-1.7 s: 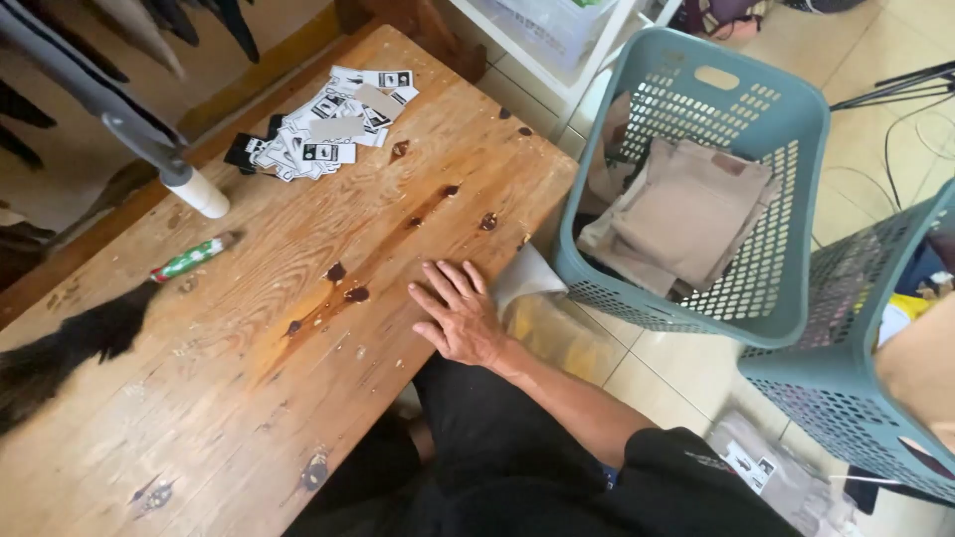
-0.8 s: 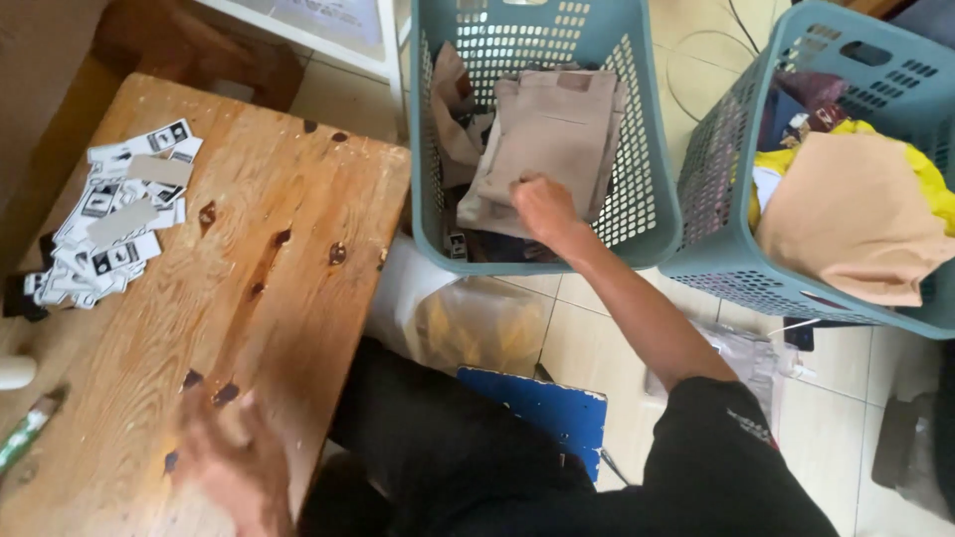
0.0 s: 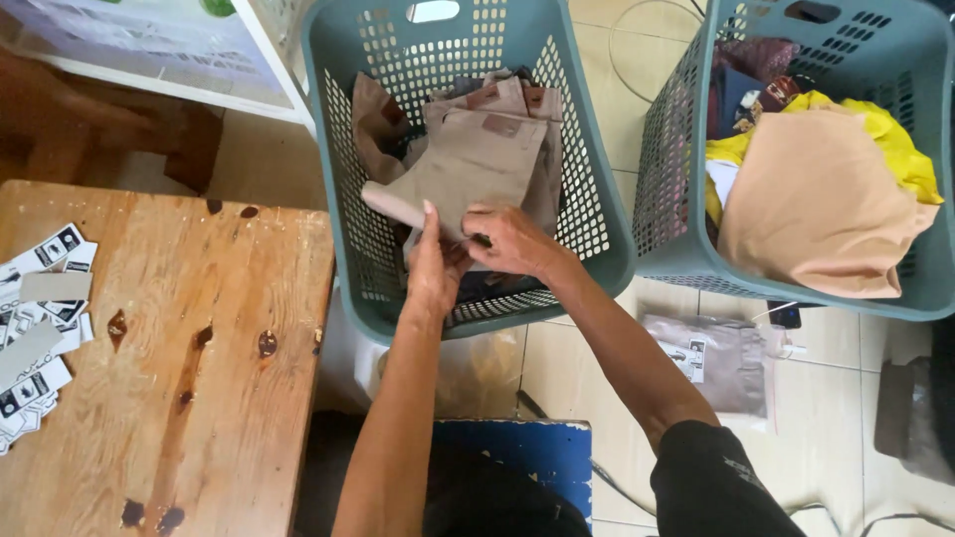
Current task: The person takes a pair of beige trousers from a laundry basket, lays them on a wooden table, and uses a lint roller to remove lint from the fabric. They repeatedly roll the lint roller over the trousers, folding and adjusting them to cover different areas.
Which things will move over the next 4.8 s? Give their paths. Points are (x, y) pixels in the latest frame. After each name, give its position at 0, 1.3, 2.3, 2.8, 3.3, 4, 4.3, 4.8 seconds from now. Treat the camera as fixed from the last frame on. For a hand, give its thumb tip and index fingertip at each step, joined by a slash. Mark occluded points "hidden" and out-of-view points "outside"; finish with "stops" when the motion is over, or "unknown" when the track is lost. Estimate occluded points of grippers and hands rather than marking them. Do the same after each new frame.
beige trousers: (466, 176) outside outside outside outside outside outside outside
left hand: (440, 198)/(442, 220) outside outside outside outside outside outside outside
right hand: (467, 240)/(472, 238) outside outside outside (152, 454)/(131, 434) (146, 512)/(109, 489) outside/(113, 502) outside/(117, 500)

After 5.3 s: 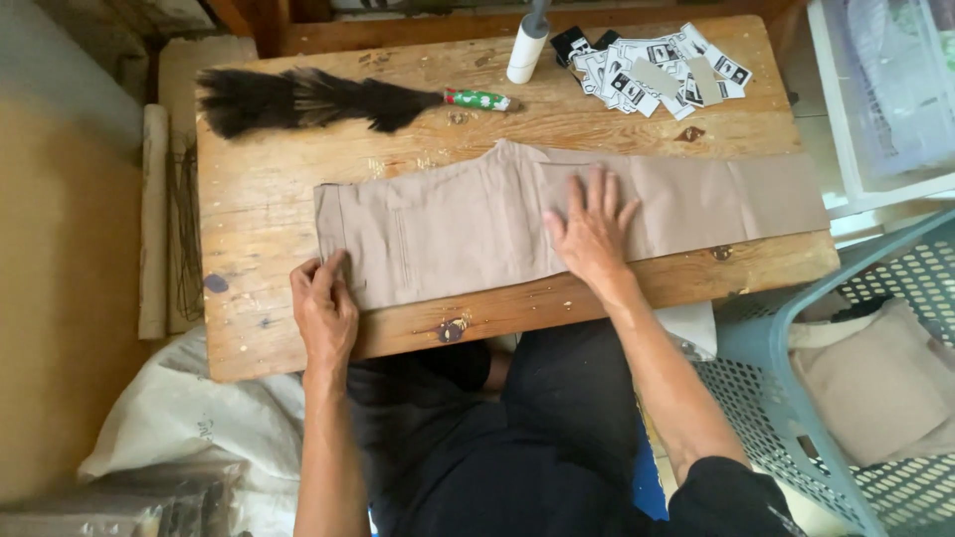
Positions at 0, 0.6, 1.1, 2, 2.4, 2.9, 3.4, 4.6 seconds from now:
beige trousers: (545, 213) (551, 212) (551, 213) (610, 207) (622, 203) (603, 217) (629, 200) (617, 213)
white lint roller with grey handle: (528, 45) (528, 45) (535, 43) (726, 145) (577, 214) (615, 199) (579, 187) (677, 274)
left hand: (333, 281)/(342, 256) (332, 281)/(339, 255) (326, 284)/(339, 255) (460, 273)/(445, 256) (462, 277)/(446, 260) (458, 281)/(444, 263) (470, 280)/(477, 238) (493, 278)/(471, 233)
right hand: (540, 219)/(563, 179) (543, 154)/(564, 133) outside (715, 207)/(724, 202) (588, 274)/(595, 250) (606, 252)/(611, 235) (579, 247)/(581, 231) (652, 321)/(661, 307)

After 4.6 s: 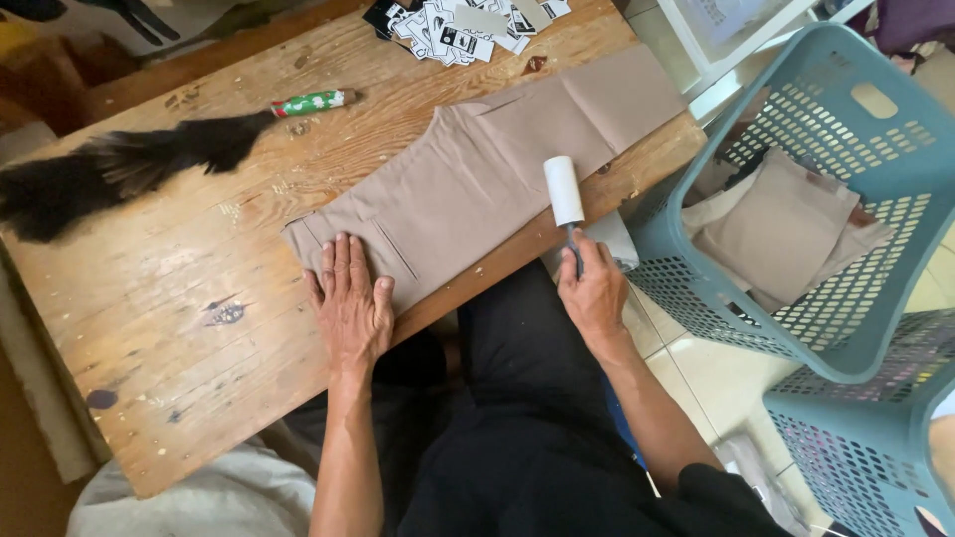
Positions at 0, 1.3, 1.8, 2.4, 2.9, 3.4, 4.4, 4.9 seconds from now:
white lint roller with grey handle: (566, 203) (448, 164) (333, 242) (372, 259) (414, 261) (555, 204) (393, 237) (450, 155)
left hand: (390, 276)/(355, 240) (392, 286)/(308, 257) (386, 288)/(303, 260) (324, 299)/(303, 264) (324, 297)/(307, 266) (328, 297)/(310, 267) (345, 301)/(316, 271) (346, 301)/(316, 272)
right hand: (559, 256)/(562, 239) (449, 223)/(448, 204) (380, 276)/(364, 259) (407, 305)/(397, 285) (426, 324)/(420, 304) (553, 258)/(556, 240) (445, 263)/(428, 250) (480, 201)/(473, 183)

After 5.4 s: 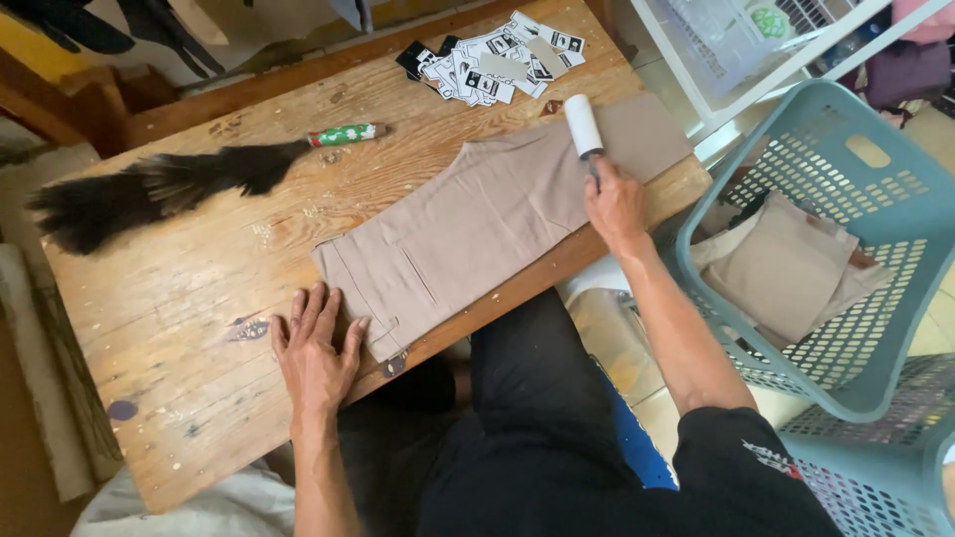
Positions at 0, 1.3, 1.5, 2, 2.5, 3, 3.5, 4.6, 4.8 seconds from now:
white lint roller with grey handle: (585, 136) (615, 204) (494, 279) (486, 215) (424, 237) (353, 296) (333, 261) (369, 312) (359, 321)
left hand: (365, 319)/(338, 290) (367, 319)/(340, 288) (365, 320)/(339, 290) (365, 320)/(338, 290) (364, 320)/(336, 290) (326, 354)/(244, 345) (292, 363)/(228, 360) (257, 384)/(210, 371) (273, 374)/(227, 361)
right hand: (582, 183)/(583, 164) (611, 258)/(612, 242) (542, 303)/(527, 288) (524, 247)/(518, 234) (470, 269)/(459, 252) (411, 295)/(396, 290) (384, 264)/(376, 257) (412, 353)/(400, 340) (408, 346)/(397, 332)

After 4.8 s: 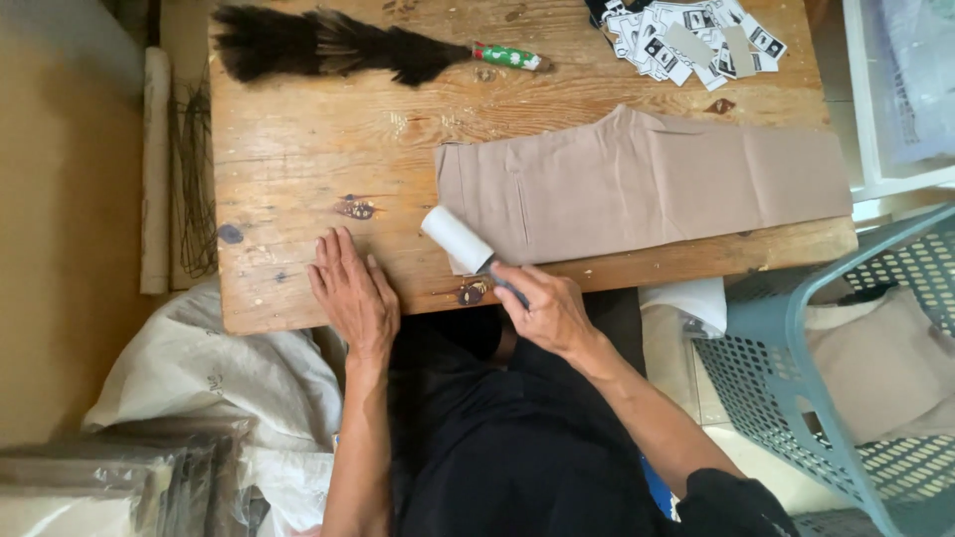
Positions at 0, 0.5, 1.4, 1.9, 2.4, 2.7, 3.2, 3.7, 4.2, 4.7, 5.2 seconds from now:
beige trousers: (642, 182) (651, 174) (582, 198) (578, 199) (568, 199) (549, 206) (550, 201) (545, 201) stops
white lint roller with grey handle: (464, 245) (584, 157) (560, 177) (560, 227) (587, 237) (597, 239) (565, 247) (609, 186) (720, 169) (695, 175) (626, 210)
left hand: (370, 261)/(339, 231) (495, 240)/(473, 205) (419, 278)/(384, 232) (499, 239)/(474, 194) (541, 218)/(523, 177) (509, 227)/(494, 184) (503, 227)/(487, 185) (502, 228)/(486, 185) stops
right hand: (498, 286)/(494, 269) (575, 218)/(577, 198) (574, 238)/(571, 212) (583, 274)/(580, 250) (599, 292)/(599, 270) (611, 294)/(609, 275) (595, 293)/(590, 270) (593, 247)/(602, 219) (687, 224)/(697, 202) (680, 227)/(686, 206) (628, 267)/(631, 245)

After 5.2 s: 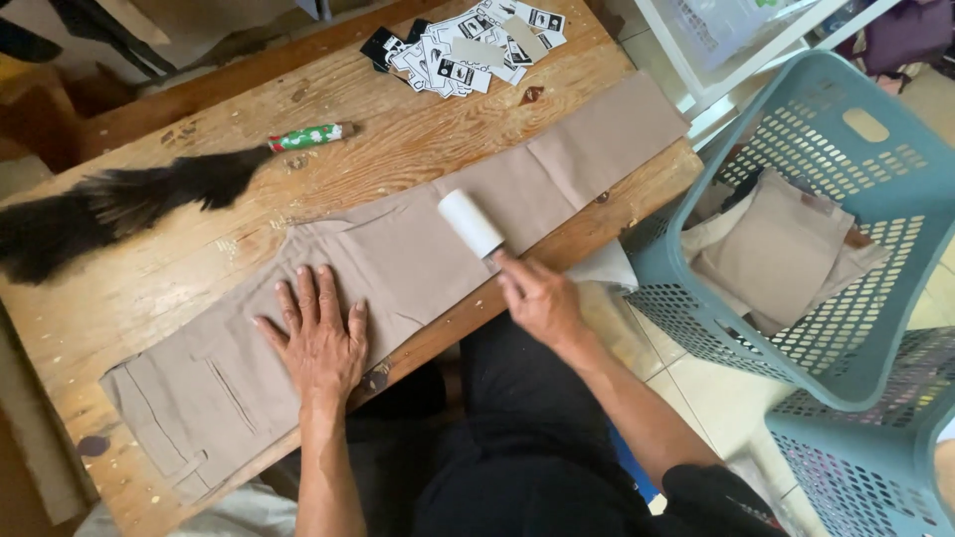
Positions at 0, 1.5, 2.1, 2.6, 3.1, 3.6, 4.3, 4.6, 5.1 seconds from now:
beige trousers: (395, 261) (374, 280) (282, 344) (283, 348) (288, 340) (282, 338) stops
white lint roller with grey handle: (476, 230) (530, 229) (413, 310) (622, 187) (477, 223) (385, 281) (417, 289) (571, 172) (493, 238)
left hand: (361, 306)/(326, 271) (472, 268)/(442, 224) (367, 340)/(339, 291) (375, 335)/(338, 292) (402, 320)/(336, 273) (402, 322)/(326, 275) stops
right hand: (504, 279)/(496, 260) (541, 284)/(539, 264) (457, 352)/(442, 333) (617, 238)/(619, 217) (504, 270)/(495, 254) (432, 318)/(419, 305) (473, 314)/(458, 295) (574, 220)/(574, 202) (523, 286)/(517, 270)

